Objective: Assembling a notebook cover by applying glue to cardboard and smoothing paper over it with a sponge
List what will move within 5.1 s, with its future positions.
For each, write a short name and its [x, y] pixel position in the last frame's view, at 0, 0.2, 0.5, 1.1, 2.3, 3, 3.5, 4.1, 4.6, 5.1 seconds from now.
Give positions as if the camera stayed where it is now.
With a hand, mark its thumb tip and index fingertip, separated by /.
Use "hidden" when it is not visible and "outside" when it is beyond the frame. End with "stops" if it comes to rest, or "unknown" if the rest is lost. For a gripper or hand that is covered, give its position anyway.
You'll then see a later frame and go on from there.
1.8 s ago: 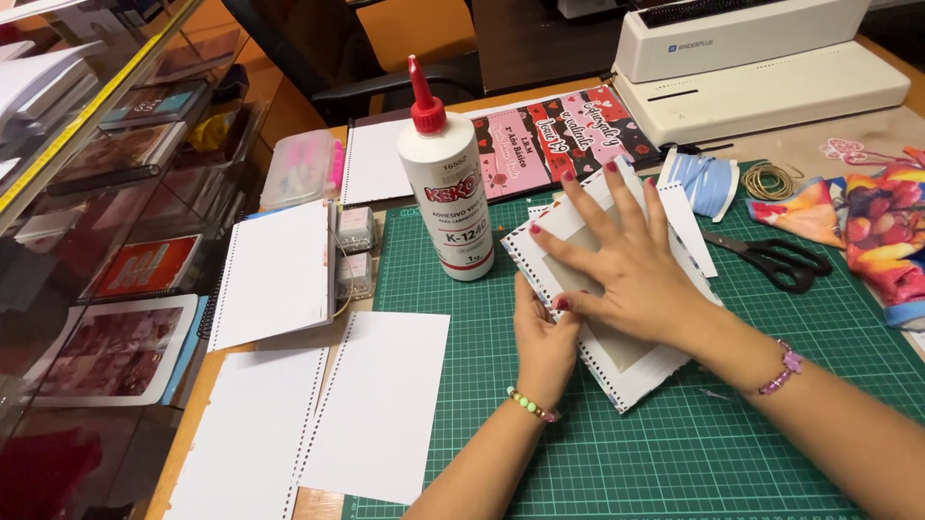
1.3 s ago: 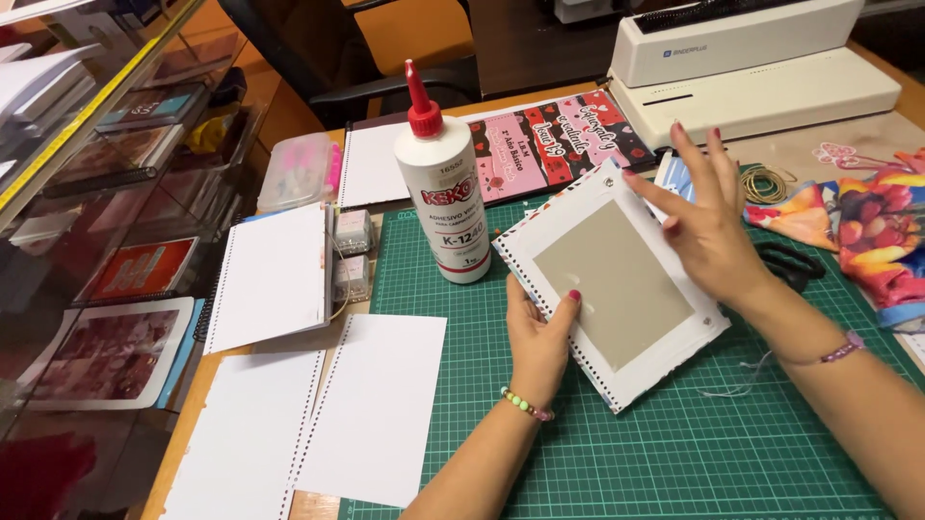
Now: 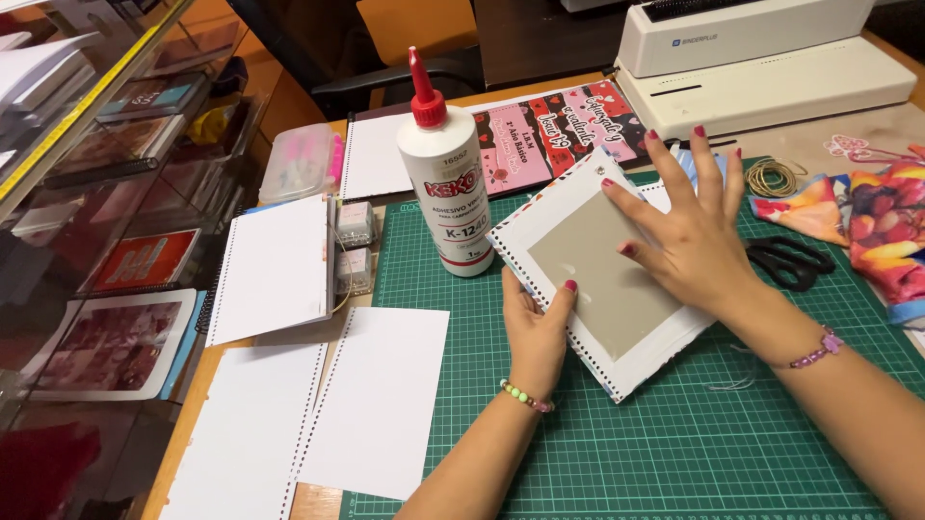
white-bordered cardboard notebook cover: [607, 274] [609, 275] [607, 274] [606, 280] [597, 363] [650, 395] stops
multicolored floral cloth: [872, 224] [872, 224] [872, 224] [872, 224] [872, 224] [872, 224] [872, 224] [878, 235] [871, 224] [841, 241]
left hand: [570, 283]/[539, 252] [571, 284]/[543, 259] [571, 284]/[543, 259] [576, 284]/[542, 247] [580, 319]/[603, 293] [662, 319]/[652, 302] [782, 308]/[776, 296] [881, 245]/[870, 237] [871, 196]/[888, 222] [825, 209]/[845, 230]
right hand: [620, 250]/[605, 189] [618, 241]/[609, 176] [595, 242]/[580, 173] [550, 312]/[521, 249] [865, 286]/[743, 236] [810, 310]/[715, 305] [837, 282]/[823, 266] outside [876, 243]/[871, 246] [861, 276]/[847, 257]

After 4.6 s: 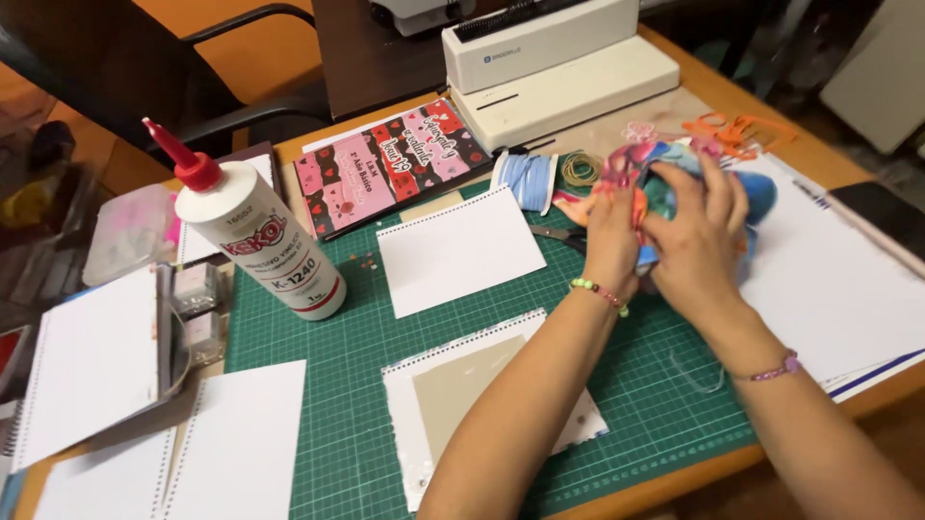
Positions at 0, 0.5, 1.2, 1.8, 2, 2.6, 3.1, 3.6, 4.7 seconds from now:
white hole-punched paper sheet: [460, 250] [460, 250] [460, 250] [460, 250] [460, 250] [460, 250] [455, 252] [460, 244] [469, 388]
multicolored floral cloth: [671, 195] [656, 214] [653, 215] [655, 214] [656, 218] [678, 202] [634, 211] stops
left hand: [631, 182]/[649, 201] [623, 193]/[642, 207] [620, 198]/[622, 197] [608, 204]/[632, 204] [606, 195]/[636, 202] [510, 242]/[517, 261] [413, 283]/[405, 270] [340, 290]/[343, 262] [400, 458]/[395, 403]
right hand: [640, 222]/[637, 225] [641, 250]/[627, 236] [664, 240]/[649, 223] [668, 255]/[664, 248] [686, 247]/[693, 210] [595, 234]/[611, 233] [509, 210]/[527, 207] [548, 214]/[554, 190] [571, 353]/[567, 306]

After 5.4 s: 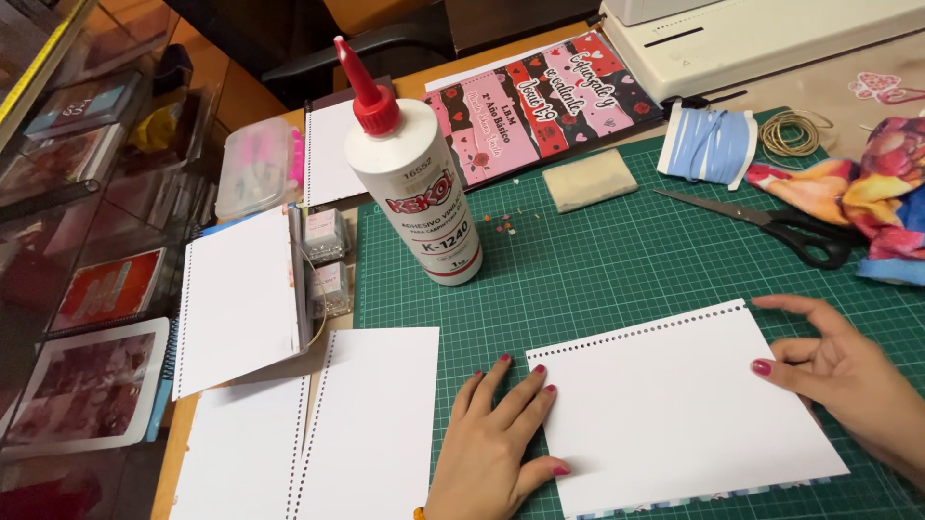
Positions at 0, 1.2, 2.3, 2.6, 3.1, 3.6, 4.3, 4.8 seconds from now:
left hand: [573, 463]/[552, 391] [563, 459]/[555, 393] [565, 457]/[557, 394] [567, 454]/[556, 396] [571, 446]/[558, 397] [574, 450]/[559, 398] outside/[669, 452] [695, 519]/[686, 457]
right hand: [756, 366]/[750, 305] [755, 371]/[732, 334] [752, 373]/[731, 336] [751, 373]/[732, 339] [756, 376]/[741, 339] [759, 372]/[740, 326] [694, 331]/[663, 308] [620, 334]/[618, 329]

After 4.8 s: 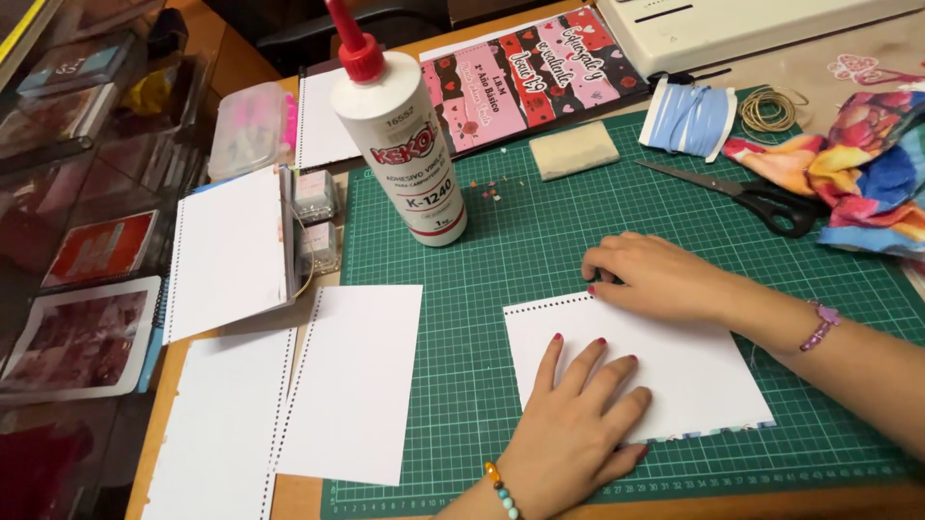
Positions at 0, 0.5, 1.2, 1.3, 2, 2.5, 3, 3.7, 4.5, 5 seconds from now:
white-bordered cardboard notebook cover: [633, 365] [633, 365] [621, 331] [616, 325] [601, 293] stops
white hole-punched paper sheet: [633, 363] [633, 357] [621, 329] [616, 322] [600, 290] stops
left hand: [647, 451]/[642, 394] [646, 444]/[643, 395] [547, 304]/[547, 290] [539, 303]/[540, 286] [489, 279]/[503, 266] [490, 282]/[501, 267] [492, 277]/[505, 271] [630, 359]/[601, 297] [646, 353]/[611, 294] [642, 351]/[610, 294]
right hand: [592, 290]/[591, 287] [585, 285]/[603, 294] [609, 267]/[583, 246] [605, 250]/[590, 180] [676, 242]/[671, 220] [680, 244]/[673, 223] [678, 240]/[679, 225] [672, 241]/[670, 198] [587, 157]/[590, 144] [576, 175]/[577, 141]

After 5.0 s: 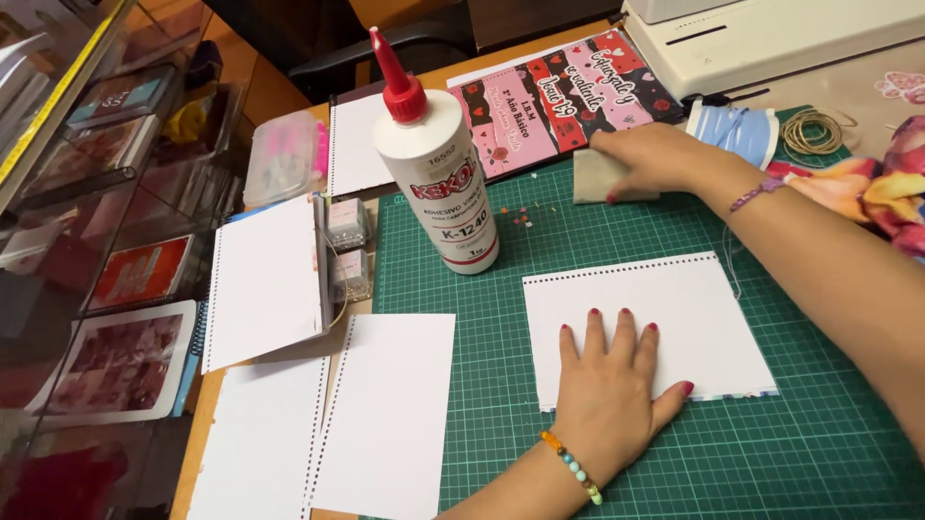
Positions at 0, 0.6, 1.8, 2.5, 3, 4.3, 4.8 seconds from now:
beige rectangular sponge: [613, 176] [558, 271] [625, 252] [643, 263] [678, 215] [566, 230] [613, 261]
left hand: [688, 389]/[650, 326] [684, 386]/[645, 325] [676, 386]/[648, 327] [670, 389]/[645, 329] [673, 388]/[647, 329] [669, 384]/[645, 326] [573, 325]/[579, 315]
right hand: [609, 200]/[609, 166] [562, 280]/[550, 261] [621, 265]/[614, 241] [639, 281]/[634, 256] [663, 231]/[644, 195] [549, 245]/[539, 215] [624, 257]/[602, 261]

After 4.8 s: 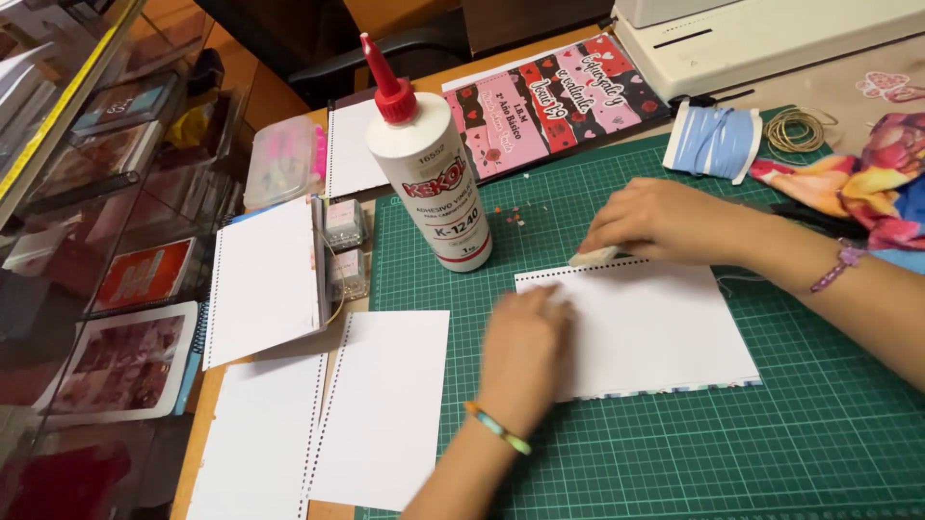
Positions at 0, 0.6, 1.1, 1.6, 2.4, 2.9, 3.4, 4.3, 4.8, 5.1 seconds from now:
beige rectangular sponge: [600, 254] [635, 284] [685, 247] [645, 265] [695, 347] [721, 335] [654, 341] [705, 338] [676, 269] [684, 314]
left hand: [563, 318]/[570, 308] [574, 348]/[542, 288] [569, 348]/[542, 284] [627, 346]/[608, 263] [629, 351]/[607, 268] [630, 350]/[608, 268] [626, 382]/[606, 267] stops
right hand: [613, 251]/[591, 256] [643, 287]/[621, 310] [705, 227]/[665, 253] [664, 270]/[639, 255] [721, 343]/[686, 332] [745, 321]/[705, 329] [665, 333]/[626, 343] [705, 338]/[672, 359] [696, 268]/[668, 254] [722, 325]/[696, 315]

